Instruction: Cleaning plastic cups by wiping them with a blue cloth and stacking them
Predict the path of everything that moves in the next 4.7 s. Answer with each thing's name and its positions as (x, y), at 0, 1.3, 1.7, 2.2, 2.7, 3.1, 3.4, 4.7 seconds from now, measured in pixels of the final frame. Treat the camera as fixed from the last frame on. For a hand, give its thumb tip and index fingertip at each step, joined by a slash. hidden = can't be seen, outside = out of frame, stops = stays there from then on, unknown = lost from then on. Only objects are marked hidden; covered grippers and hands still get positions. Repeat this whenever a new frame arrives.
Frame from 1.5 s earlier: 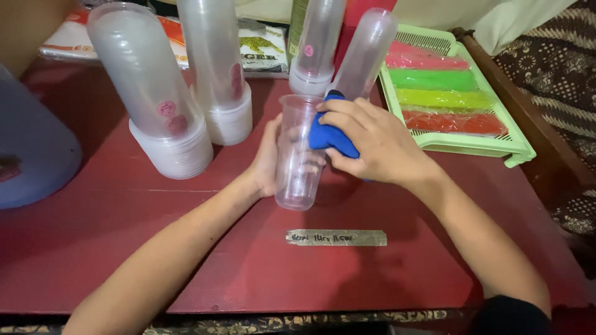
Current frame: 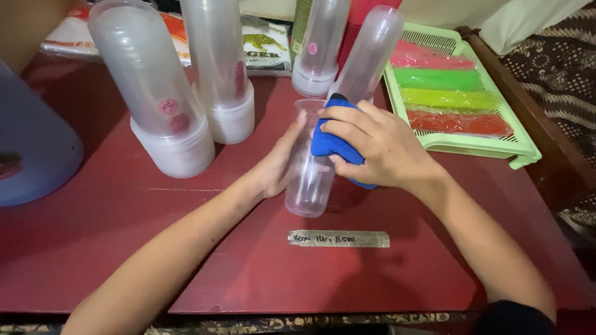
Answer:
clear plastic cup with pink sticker: (311, 160) (307, 141) (301, 136) (303, 133) (301, 132) (298, 125) (293, 126) (298, 105)
blue cloth: (335, 140) (319, 163) (312, 171) (312, 168) (309, 170) (329, 165) (334, 159) (340, 187)
left hand: (303, 107)/(332, 125) (283, 107)/(311, 123) (274, 100)/(305, 110) (298, 108)/(297, 116) (305, 107)/(295, 108) (283, 96)/(295, 113) (275, 99)/(296, 126) (264, 91)/(269, 78)
right hand: (329, 155)/(319, 126) (319, 185)/(305, 162) (313, 192)/(297, 174) (312, 187)/(297, 168) (311, 189)/(295, 172) (299, 188)/(295, 192) (303, 182)/(294, 190) (342, 125)/(313, 118)

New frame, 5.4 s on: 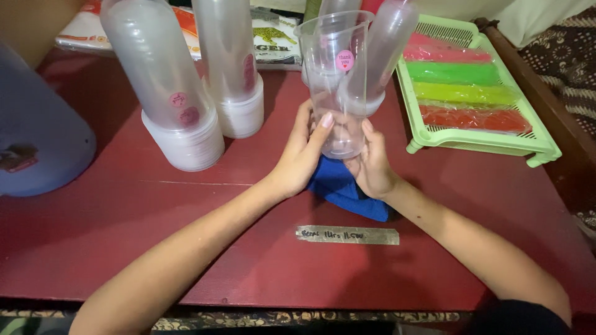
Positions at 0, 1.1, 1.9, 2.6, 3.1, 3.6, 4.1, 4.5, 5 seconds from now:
clear plastic cup with pink sticker: (337, 86) (339, 119) (362, 99) (334, 75) (283, 47) (219, 11) (214, 13) (214, 10) hidden
left hand: (332, 117)/(329, 94) (308, 103)/(320, 115) (352, 150)/(328, 94) (345, 134)/(300, 70) (320, 130)/(308, 110) (323, 139)/(313, 127) (325, 140)/(311, 135) (325, 140)/(311, 137) (325, 144)/(340, 111)
right hand: (367, 120)/(329, 110) (371, 124)/(352, 175) (360, 119)/(328, 122) (372, 100)/(347, 98) unknown

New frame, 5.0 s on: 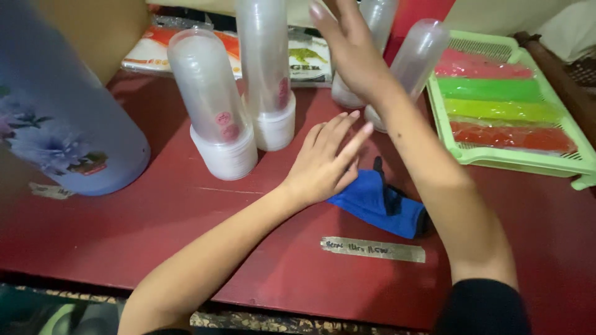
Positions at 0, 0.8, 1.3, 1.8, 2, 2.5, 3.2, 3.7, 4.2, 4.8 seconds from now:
clear plastic cup with pink sticker: hidden hidden (410, 65) (406, 63) (409, 60) (410, 56) (494, 42) (404, 63) (364, 88) (356, 106)
stack of clear plastic cups: (408, 74) (408, 74) (406, 77) (402, 76) (403, 75) (403, 75) (412, 94) (403, 80) stops
left hand: (353, 160)/(368, 129) (417, 149)/(455, 160) (411, 151)/(448, 144) (392, 151)/(417, 124) (385, 133)/(366, 92) (391, 126)/(362, 88) (389, 139)/(372, 97) (392, 137)/(377, 95) (380, 176)/(310, 114) (388, 216)/(352, 126)
right hand: (313, 13)/outside (434, 45)/(463, 22) (415, 52)/(422, 44) (411, 52)/(415, 43) (418, 47)/(416, 42) (450, 39)/(443, 31) (595, 33)/outside (430, 60)/(458, 14) (365, 92)/(395, 57) (332, 125)/(378, 95)

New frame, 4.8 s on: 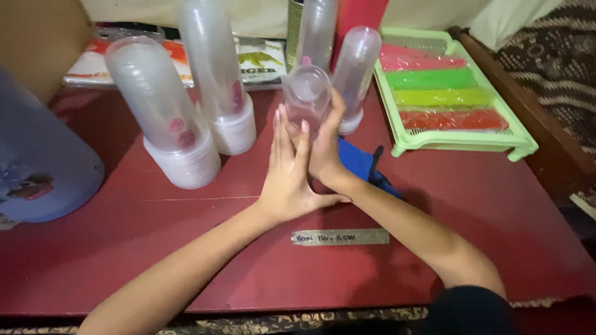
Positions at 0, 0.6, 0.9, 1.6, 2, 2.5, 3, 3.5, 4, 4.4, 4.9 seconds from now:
blue cloth: (361, 166) (361, 166) (361, 166) (361, 166) (361, 166) (361, 166) (361, 166) (361, 166) (347, 171) (355, 156) (328, 177)
clear plastic cup with pink sticker: (307, 100) (304, 110) (305, 110) (310, 108) (308, 109) (308, 111) (319, 86) (298, 131) (285, 143) (286, 167) (302, 188)
left hand: (349, 204)/(304, 120) (348, 202)/(333, 148) (346, 201)/(335, 151) (342, 196)/(330, 147) (338, 198)/(325, 159) (341, 199)/(326, 157) (332, 183)/(276, 116) (315, 168)/(283, 126) (275, 115)/(253, 87) (271, 114)/(301, 127) (298, 134)/(322, 151)
right hand: (288, 121)/(328, 89) (293, 139)/(341, 101) (320, 151)/(365, 116) (292, 147)/(341, 101) (282, 152)/(330, 108) (282, 149)/(328, 108) (316, 94)/(343, 58) (315, 87)/(307, 91) (330, 180)/(326, 142) (358, 159)/(352, 132) (331, 197)/(318, 176)

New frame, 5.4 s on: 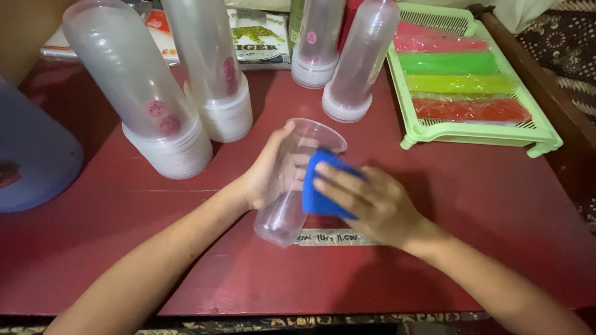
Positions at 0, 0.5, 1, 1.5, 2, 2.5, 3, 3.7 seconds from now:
blue cloth: (330, 187) (312, 234) (321, 197) (311, 235) (344, 166) (305, 238) (333, 175) (329, 194)
left hand: (288, 122)/(319, 145) (289, 123)/(318, 143) (294, 126)/(324, 151) (292, 124)/(324, 149) (285, 123)/(324, 147) (284, 120)/(325, 149) (303, 121)/(338, 150) (295, 136)/(326, 153)
right hand: (333, 204)/(314, 189) (319, 236)/(300, 243) (324, 223)/(306, 198) (319, 244)/(299, 244) (341, 189)/(330, 162) (309, 237)/(291, 244) (337, 200)/(320, 176) (327, 223)/(317, 194)

